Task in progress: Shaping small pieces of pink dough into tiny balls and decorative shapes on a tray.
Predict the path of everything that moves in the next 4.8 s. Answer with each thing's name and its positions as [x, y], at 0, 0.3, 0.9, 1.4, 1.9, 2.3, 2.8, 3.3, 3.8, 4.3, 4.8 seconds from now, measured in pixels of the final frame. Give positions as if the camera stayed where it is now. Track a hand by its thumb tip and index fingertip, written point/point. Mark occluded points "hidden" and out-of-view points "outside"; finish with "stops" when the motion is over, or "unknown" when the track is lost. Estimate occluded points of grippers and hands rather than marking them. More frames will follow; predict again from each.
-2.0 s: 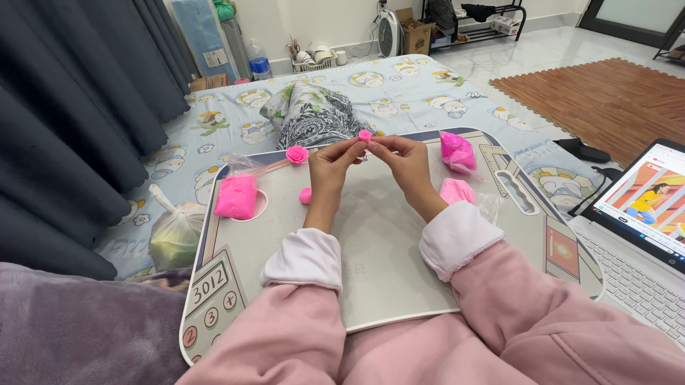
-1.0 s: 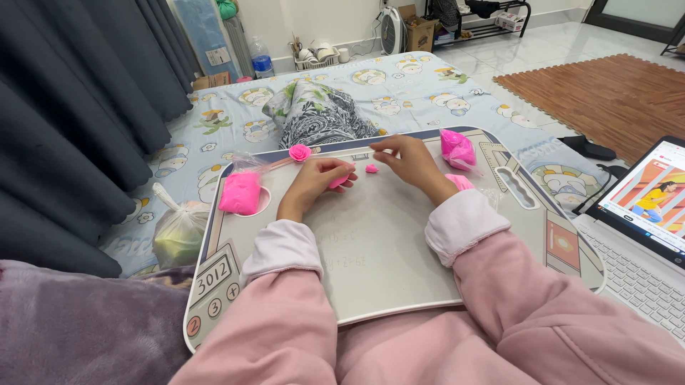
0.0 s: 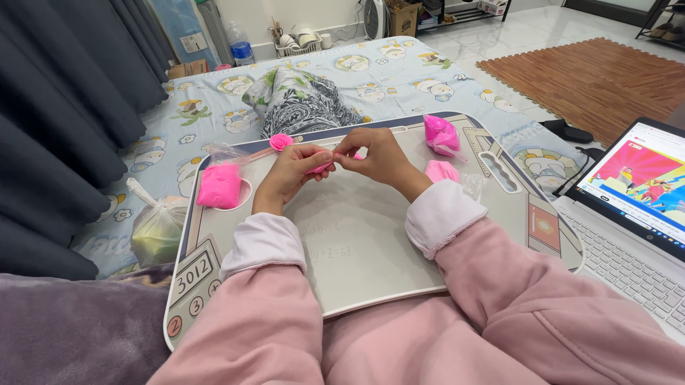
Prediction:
pink dough lump: [320, 167] [309, 161] [310, 175] hidden hidden hidden hidden hidden hidden [316, 180] [308, 181]
small pink dough piece: hidden [353, 138] [339, 148] [331, 157] [324, 157] [318, 157] [312, 157] [337, 131] [341, 130] [335, 139] [336, 141]
left hand: [333, 155]/[336, 156] [324, 162]/[326, 162] [332, 174]/[326, 174] [307, 115]/[329, 113] [274, 134]/[311, 113] [268, 138]/[305, 111] [261, 139]/[295, 111] [318, 113]/[335, 112] [336, 132]/[341, 130] [332, 140]/[337, 140] [314, 179]/[316, 169]
right hand: [335, 159]/[333, 152] [344, 149]/[349, 142] [342, 154]/[338, 146] [329, 163]/[327, 149] [308, 166]/[310, 160] [312, 167]/[304, 166] [317, 156]/[319, 160] [336, 132]/[336, 125] [340, 134]/[339, 119] [335, 140]/[337, 135] [349, 129]/[346, 124]

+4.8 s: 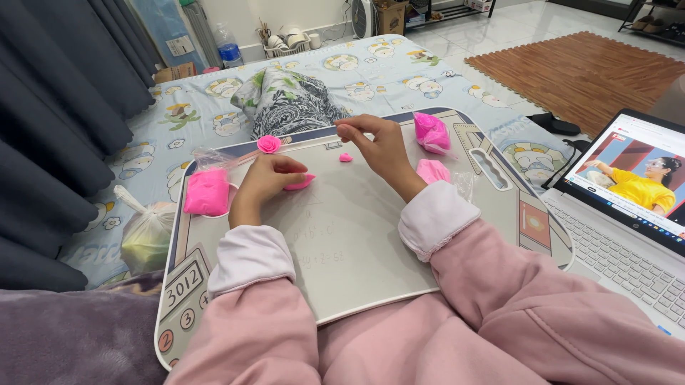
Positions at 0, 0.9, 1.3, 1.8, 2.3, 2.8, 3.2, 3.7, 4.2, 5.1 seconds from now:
pink dough lump: [299, 183] [307, 195] stops
small pink dough piece: [326, 142] [327, 146] [314, 153] [298, 161] [296, 163] [305, 161] [311, 159] [323, 139] [324, 139] [324, 148]
left hand: [306, 180]/[307, 170] [305, 116]/[311, 111] [268, 127]/[311, 108] [248, 136]/[283, 108] [238, 135]/[274, 106] [257, 128]/[297, 104] [264, 127]/[307, 106] [295, 123]/[315, 119] [330, 148]/[321, 131] [328, 154]/[319, 135]
right hand: [339, 129]/[336, 124] [326, 147]/[325, 139] [307, 170]/[307, 167] [304, 169]/[303, 161] [304, 165]/[298, 161] [303, 163]/[298, 158] [311, 159]/[308, 152] [322, 141]/[322, 139] [320, 141]/[320, 139] [322, 148]/[322, 141]

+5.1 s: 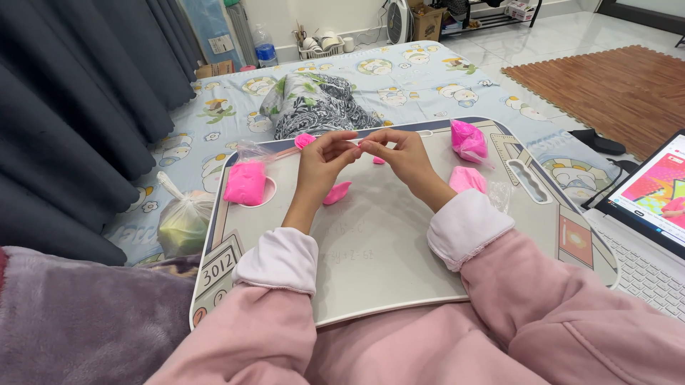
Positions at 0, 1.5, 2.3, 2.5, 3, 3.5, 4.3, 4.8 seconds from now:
left hand: [363, 153]/[356, 133] [362, 151]/[359, 148] [358, 150]/[358, 149] [360, 160]/[358, 156] [365, 157]/[363, 154] [370, 163]/[365, 154] [367, 154]/[363, 147] [367, 149]/[364, 145]

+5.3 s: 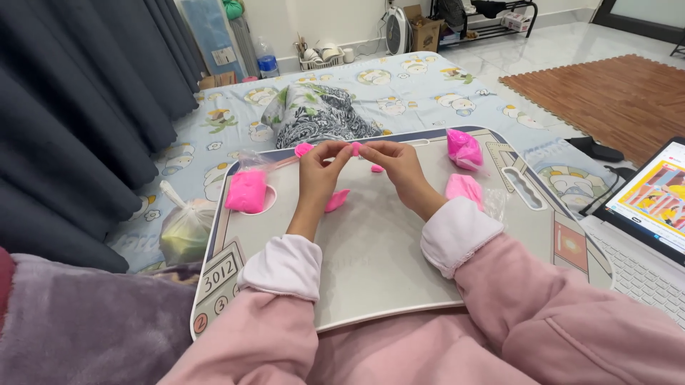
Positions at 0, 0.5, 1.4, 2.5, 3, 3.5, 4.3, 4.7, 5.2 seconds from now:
small pink dough rosebud: [377, 168] [377, 168] [378, 166] [357, 133] [355, 132] [360, 133] stops
small pink dough piece: [355, 149] [355, 153] hidden [375, 128] [375, 129] [373, 129] [370, 135] hidden hidden
left hand: [354, 148]/[353, 145] [356, 150]/[354, 148] [335, 142]/[338, 140] [367, 142]/[361, 135] [363, 140]/[356, 129] [367, 143]/[358, 133] [375, 144]/[364, 129] [372, 147]/[359, 134] [376, 148]/[361, 138]
right hand: [353, 147]/[354, 146] [353, 151]/[354, 149] [379, 163]/[378, 164] [380, 128]/[369, 129] [381, 129]/[372, 130] [378, 133]/[377, 126] [370, 137]/[368, 132] [379, 133]/[368, 133] [378, 136]/[366, 139]

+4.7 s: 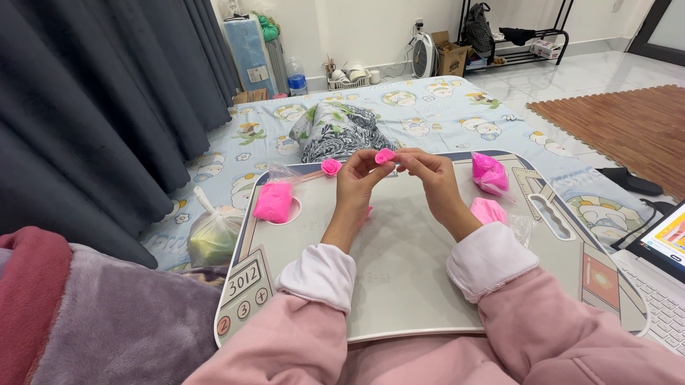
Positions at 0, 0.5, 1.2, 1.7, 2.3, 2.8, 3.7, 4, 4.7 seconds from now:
small pink dough rosebud: [384, 156] [384, 157] [386, 162] [388, 157] [393, 189] [404, 198] stops
pink dough lump: [369, 212] [369, 212] [369, 212] [369, 212] [357, 211] [369, 196] [371, 200] [367, 198] [360, 199]
left hand: [395, 165]/[383, 153] [399, 166]/[384, 157] [403, 172]/[387, 162] [398, 168]/[390, 157] [368, 206]/[365, 206] [378, 178]/[385, 189] [387, 186]/[389, 194] [382, 183]/[385, 190] [373, 208]/[372, 197]
right hand: [402, 152]/[392, 152] [402, 155]/[389, 157] [394, 164]/[386, 157] [395, 162]/[391, 155] [397, 185]/[398, 186] [390, 190]/[384, 174] [387, 188]/[385, 185] [382, 187]/[382, 185] [396, 175]/[393, 171]

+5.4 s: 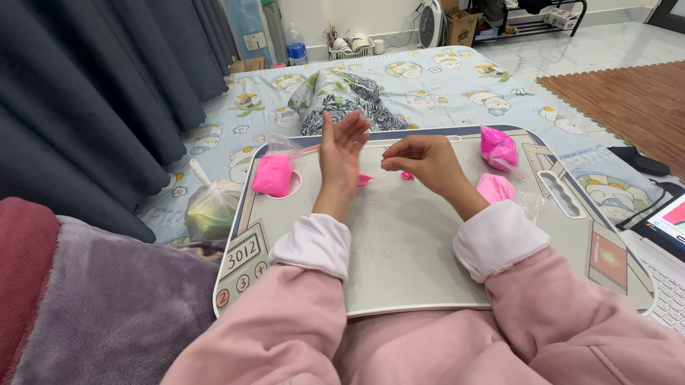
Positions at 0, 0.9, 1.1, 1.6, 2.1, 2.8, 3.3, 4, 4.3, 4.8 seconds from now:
small pink dough piece: [383, 164] [374, 161] [371, 161] [402, 131] [400, 128] [414, 132] [402, 134] [407, 133] [402, 133] [405, 142]
left hand: [326, 113]/[357, 112] [309, 128]/[353, 105] [313, 124]/[358, 103] [393, 124]/[400, 113] [399, 133]/[396, 121] [419, 148]/[410, 129] [407, 138]/[403, 130] [415, 147]/[409, 135] [407, 140]/[406, 133] [417, 157]/[411, 143]
right hand: [384, 167]/[384, 155] [373, 162]/[367, 168] [378, 158]/[379, 161] [401, 130]/[399, 132] [405, 127]/[404, 121] [416, 119]/[410, 128] [402, 133]/[406, 122] [407, 126]/[405, 132] [403, 129]/[402, 130] [404, 133]/[405, 137]

